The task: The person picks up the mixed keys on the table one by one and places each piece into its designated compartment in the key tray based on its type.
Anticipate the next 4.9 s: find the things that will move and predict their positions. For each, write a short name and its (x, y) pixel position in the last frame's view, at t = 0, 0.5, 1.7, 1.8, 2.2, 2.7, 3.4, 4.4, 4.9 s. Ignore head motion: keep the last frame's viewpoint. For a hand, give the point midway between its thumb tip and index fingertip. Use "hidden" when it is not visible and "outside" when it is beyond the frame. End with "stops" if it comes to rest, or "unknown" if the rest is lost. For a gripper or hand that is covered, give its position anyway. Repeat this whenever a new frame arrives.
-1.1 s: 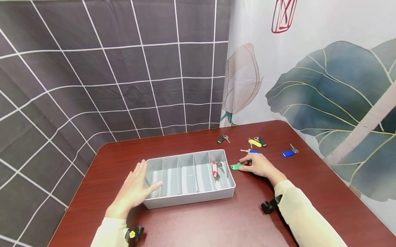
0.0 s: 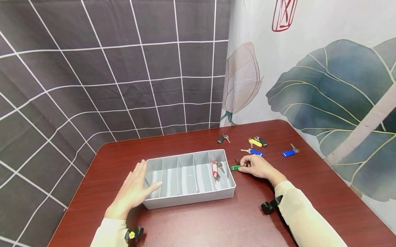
key with green tag: (236, 167) (235, 163) (236, 153) (235, 153) (230, 154) (220, 155) (211, 162) (206, 171) (206, 175)
right hand: (243, 169) (241, 163) (243, 150) (242, 150) (236, 151) (226, 151) (216, 159) (209, 169) (208, 171)

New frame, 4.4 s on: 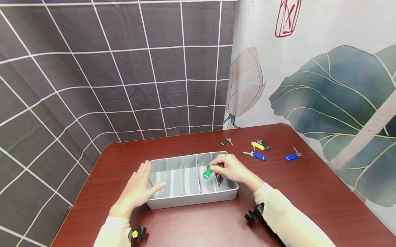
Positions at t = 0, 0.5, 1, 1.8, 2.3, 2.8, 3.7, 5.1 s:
key with green tag: (209, 172) (209, 176) (213, 185) stops
right hand: (212, 170) (211, 172) (212, 169) (218, 163) (238, 156) (259, 152) (268, 151) (264, 156)

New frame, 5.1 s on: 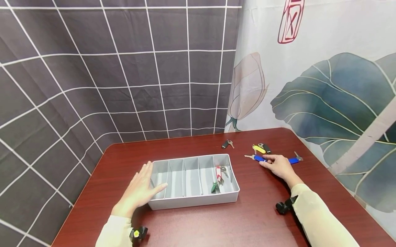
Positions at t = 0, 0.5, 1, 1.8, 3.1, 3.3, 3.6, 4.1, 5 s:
key with blue tag: (259, 158) (258, 158) (257, 159) (258, 157) (240, 145) (237, 145) (231, 144) (220, 146) (191, 151)
right hand: (265, 160) (266, 160) (266, 162) (265, 159) (249, 148) (246, 147) (240, 147) (228, 147) (199, 152)

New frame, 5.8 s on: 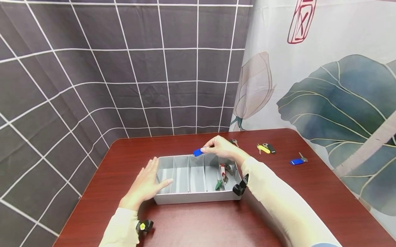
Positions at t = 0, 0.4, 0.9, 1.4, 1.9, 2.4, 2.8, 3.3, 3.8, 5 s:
key with blue tag: (198, 153) (197, 156) (196, 160) (197, 161) (197, 163) (198, 173) stops
right hand: (204, 152) (202, 155) (202, 158) (202, 160) (202, 162) (203, 158) (215, 150) (244, 147) (272, 149) (307, 159)

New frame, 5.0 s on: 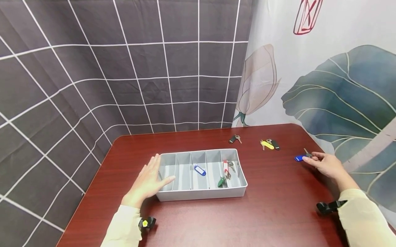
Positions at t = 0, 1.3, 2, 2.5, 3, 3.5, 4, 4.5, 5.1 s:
key with blue tag: (301, 158) (303, 158) (297, 155) (298, 156) (292, 158) (279, 160) (260, 160) (250, 161) (252, 162)
right hand: (313, 156) (307, 161) (303, 157) (302, 159) (296, 162) (283, 163) (263, 163) (253, 163) (258, 164)

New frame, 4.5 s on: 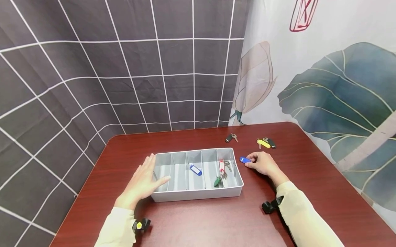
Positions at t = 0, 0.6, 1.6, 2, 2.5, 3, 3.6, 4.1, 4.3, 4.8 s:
key with blue tag: (246, 160) (249, 161) (247, 161) (246, 158) (245, 153) (243, 151) (241, 150) (235, 151) (228, 151) (204, 156)
right hand: (250, 162) (254, 163) (254, 163) (253, 160) (252, 155) (250, 152) (249, 150) (242, 152) (235, 152) (211, 157)

